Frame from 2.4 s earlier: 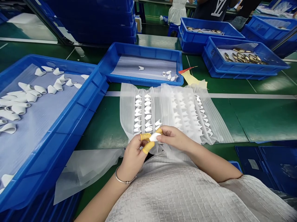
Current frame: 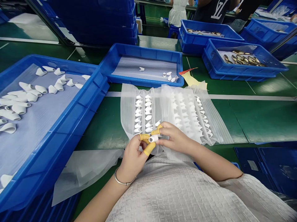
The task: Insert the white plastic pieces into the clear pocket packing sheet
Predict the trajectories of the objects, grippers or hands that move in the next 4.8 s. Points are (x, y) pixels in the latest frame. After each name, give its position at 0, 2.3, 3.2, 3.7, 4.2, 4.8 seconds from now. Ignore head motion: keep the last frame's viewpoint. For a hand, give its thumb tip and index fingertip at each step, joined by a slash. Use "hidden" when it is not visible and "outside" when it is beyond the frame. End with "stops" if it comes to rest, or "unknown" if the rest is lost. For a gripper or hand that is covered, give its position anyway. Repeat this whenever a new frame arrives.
white plastic piece: (154, 139) (159, 119) stops
white plastic piece: hidden hidden hidden hidden (98, 130) (148, 139)
white plastic piece: hidden hidden hidden hidden (98, 142) (146, 153)
left hand: (152, 142)/(148, 141) (16, 169)/(7, 168) (29, 154)/(28, 150) outside (91, 120)/(99, 120) (148, 131)/(152, 140)

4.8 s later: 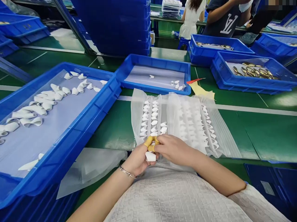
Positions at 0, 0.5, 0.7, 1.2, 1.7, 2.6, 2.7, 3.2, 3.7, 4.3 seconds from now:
white plastic piece: (153, 143) (154, 144) (160, 136) (159, 140) (160, 144) stops
left hand: (153, 135)/(157, 144) (152, 134)/(159, 145) (153, 136)/(159, 136) (159, 146)/(158, 140) (161, 149)/(160, 143) stops
right hand: (157, 150)/(156, 154) (155, 148)/(155, 145) (160, 136)/(160, 135) (160, 137)/(161, 140) (168, 128)/(167, 127) (160, 148)/(163, 142) stops

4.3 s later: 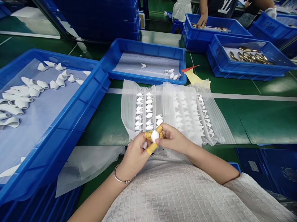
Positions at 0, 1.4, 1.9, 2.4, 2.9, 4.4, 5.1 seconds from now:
white plastic piece: (155, 136) (153, 130) (153, 134) (154, 136) stops
left hand: (156, 143)/(154, 138) (149, 135)/(150, 129) (147, 132)/(150, 135) (153, 141)/(151, 136) (150, 137)/(150, 136) (152, 141)/(150, 137) (152, 139)/(149, 136)
right hand: (156, 142)/(158, 137) (154, 133)/(156, 134) (154, 138)/(156, 141) (158, 130)/(157, 135) (156, 137)/(153, 133) (157, 142)/(157, 130) (157, 140)/(156, 135)

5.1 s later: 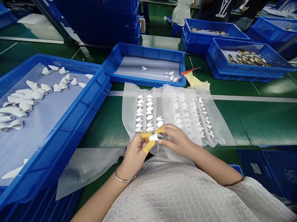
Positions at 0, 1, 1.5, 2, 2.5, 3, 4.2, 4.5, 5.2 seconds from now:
white plastic piece: (155, 137) (155, 137) (154, 139) (155, 138) (153, 142) (159, 144) (157, 110) stops
white plastic piece: hidden hidden hidden hidden hidden hidden (145, 139) (153, 133) (156, 139)
left hand: (153, 141)/(150, 138) (152, 142)/(151, 138) (153, 143)/(150, 139) (153, 142)/(152, 140) (149, 139)/(150, 143) (157, 147)/(157, 146) (138, 126)/(150, 126) (157, 141)/(154, 127) (156, 145)/(157, 141)
right hand: (157, 142)/(156, 136) (158, 136)/(158, 139) (156, 145)/(158, 140) (156, 142)/(161, 142) (153, 148)/(157, 145) (158, 136)/(162, 142) (149, 143)/(149, 144) (154, 132)/(156, 135) (157, 126)/(161, 136)

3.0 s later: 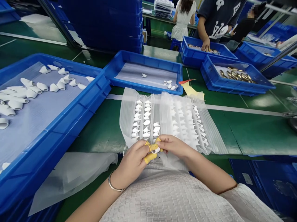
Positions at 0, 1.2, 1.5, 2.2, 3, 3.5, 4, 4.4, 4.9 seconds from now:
white plastic piece: (156, 149) (157, 116) stops
white plastic piece: hidden (143, 144) (151, 139) (153, 145) (152, 142) (153, 142) (153, 142) (155, 142) (151, 140)
left hand: (154, 152)/(154, 152) (137, 130)/(148, 131) (154, 147)/(152, 132) (153, 151)/(154, 147) (151, 147)/(150, 144) (151, 147)/(150, 144) (150, 147)/(150, 141) (151, 147)/(148, 149) (149, 146)/(146, 143)
right hand: (155, 142)/(159, 148) (146, 148)/(146, 150) (152, 137)/(154, 141) (155, 132)/(158, 142) (152, 148)/(151, 142) (152, 147)/(152, 145) (152, 147)/(151, 143) (149, 146)/(156, 141) (155, 136)/(157, 142)

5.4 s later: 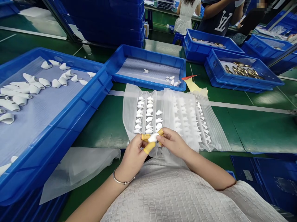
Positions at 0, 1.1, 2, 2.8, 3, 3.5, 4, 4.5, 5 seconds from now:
left hand: (153, 143)/(150, 140) (158, 146)/(157, 139) (155, 144)/(151, 144) (152, 142)/(149, 141) (153, 142)/(150, 139) (158, 145)/(156, 137) (160, 147)/(153, 142) stops
right hand: (155, 137)/(159, 140) (159, 132)/(161, 140) (157, 138)/(166, 144) (157, 136)/(161, 137) (155, 140)/(156, 139) (157, 142)/(159, 141) (157, 148)/(159, 144) stops

